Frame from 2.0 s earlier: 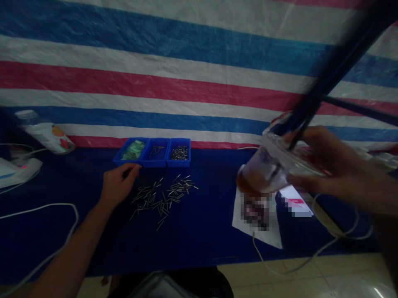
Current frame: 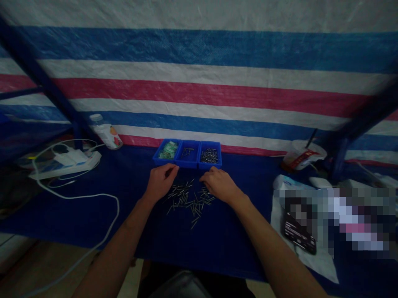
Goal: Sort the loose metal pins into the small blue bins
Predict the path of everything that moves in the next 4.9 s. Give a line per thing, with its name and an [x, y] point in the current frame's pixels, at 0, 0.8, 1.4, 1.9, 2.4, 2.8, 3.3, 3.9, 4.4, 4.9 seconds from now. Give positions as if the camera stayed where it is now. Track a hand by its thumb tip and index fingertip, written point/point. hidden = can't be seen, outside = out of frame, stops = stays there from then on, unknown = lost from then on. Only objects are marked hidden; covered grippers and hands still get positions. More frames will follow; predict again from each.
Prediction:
metal pin: hidden hidden hidden hidden hidden [203, 176] [193, 175] hidden hidden hidden
left hand: [179, 166]/[179, 170] [178, 167]/[179, 170] [179, 167]/[179, 171] [178, 167]/[179, 170] [179, 168]/[179, 170] [181, 169]/[182, 171] [190, 177]/[189, 182] [187, 175]/[187, 178] stops
right hand: [207, 180]/[200, 183] [212, 159]/[211, 164] [215, 159]/[215, 161] [209, 174]/[212, 177] [212, 179]/[211, 181] [206, 168]/[206, 171] [197, 173]/[195, 172] [221, 157]/[218, 160] [216, 179]/[215, 179] [209, 181]/[209, 183]

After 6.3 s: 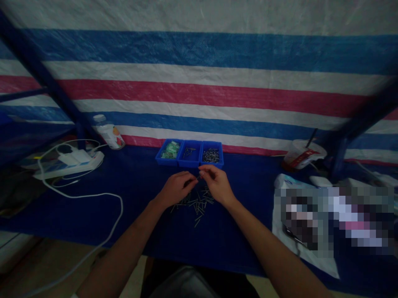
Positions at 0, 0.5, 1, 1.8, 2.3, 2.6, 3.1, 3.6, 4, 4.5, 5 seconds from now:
metal pin: hidden hidden hidden hidden hidden hidden [196, 178] [206, 171] hidden hidden hidden
left hand: [197, 181]/[196, 184] [190, 173]/[192, 174] [189, 173]/[190, 170] [188, 173]/[190, 170] [193, 177]/[195, 175] [193, 177]/[194, 179] [195, 178]/[194, 180] [190, 174]/[190, 174] stops
right hand: [201, 172]/[197, 169] [202, 168]/[201, 170] [215, 159]/[213, 158] [211, 182]/[205, 175] [201, 183]/[193, 171] [200, 184]/[191, 171] [197, 181]/[189, 172] [212, 162]/[210, 172] [216, 159]/[215, 162] [221, 179]/[214, 178] [217, 172]/[207, 171]

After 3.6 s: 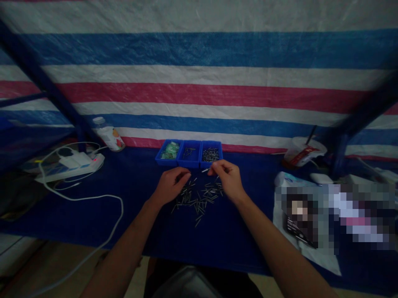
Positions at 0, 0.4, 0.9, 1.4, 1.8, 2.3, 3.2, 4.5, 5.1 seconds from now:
metal pin: hidden hidden hidden hidden hidden hidden [213, 176] [211, 174] [195, 178]
left hand: [189, 174]/[190, 175] [189, 174]/[190, 175] [189, 175]/[191, 176] [189, 175]/[191, 176] [190, 175]/[191, 176] [189, 175]/[191, 176] [189, 175]/[190, 175] [191, 176]/[192, 177] [193, 177]/[188, 187]
right hand: [211, 162]/[209, 171] [215, 159]/[214, 161] [221, 178]/[214, 178] [217, 172]/[207, 171] [211, 169]/[210, 165] [218, 164]/[219, 155] [214, 168]/[221, 176] [214, 177]/[207, 173] [199, 182]/[191, 171]

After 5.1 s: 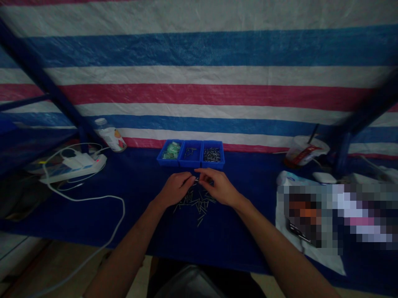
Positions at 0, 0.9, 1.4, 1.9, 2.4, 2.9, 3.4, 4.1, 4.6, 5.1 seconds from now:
metal pin: [197, 178] [204, 169] hidden hidden hidden hidden hidden hidden hidden hidden
metal pin: hidden hidden hidden hidden [201, 177] [197, 176] [197, 179] [203, 169] hidden hidden
left hand: [195, 176]/[190, 187] [192, 175]/[194, 173] [193, 175]/[194, 177] [193, 175]/[193, 177] [200, 183]/[199, 183] [193, 173]/[192, 178] [194, 175]/[189, 183] stops
right hand: [201, 181]/[192, 171] [210, 166]/[212, 174] [219, 163]/[217, 164] [223, 180]/[217, 177] [202, 175]/[199, 173] [199, 176]/[203, 177] [198, 178]/[203, 179] [203, 172]/[201, 166] [218, 157]/[217, 165] [218, 184]/[217, 183]

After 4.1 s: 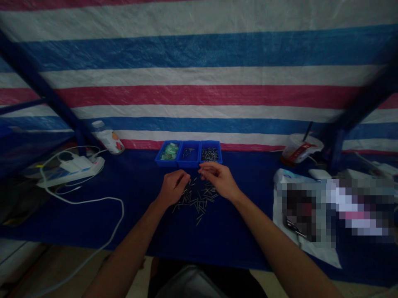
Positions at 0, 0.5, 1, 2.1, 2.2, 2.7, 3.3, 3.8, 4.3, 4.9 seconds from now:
left hand: [188, 174]/[189, 183] [189, 174]/[189, 183] [190, 174]/[188, 183] [195, 177]/[191, 187] [194, 177]/[191, 186] [194, 178]/[194, 179] [184, 175]/[192, 175] stops
right hand: [200, 172]/[198, 166] [215, 156]/[215, 164] [217, 184]/[215, 183] [202, 183]/[199, 183] [201, 181]/[198, 181] [200, 171]/[204, 180] [208, 168]/[215, 175] [209, 170]/[214, 176] [214, 172]/[214, 175] [217, 181]/[212, 179]

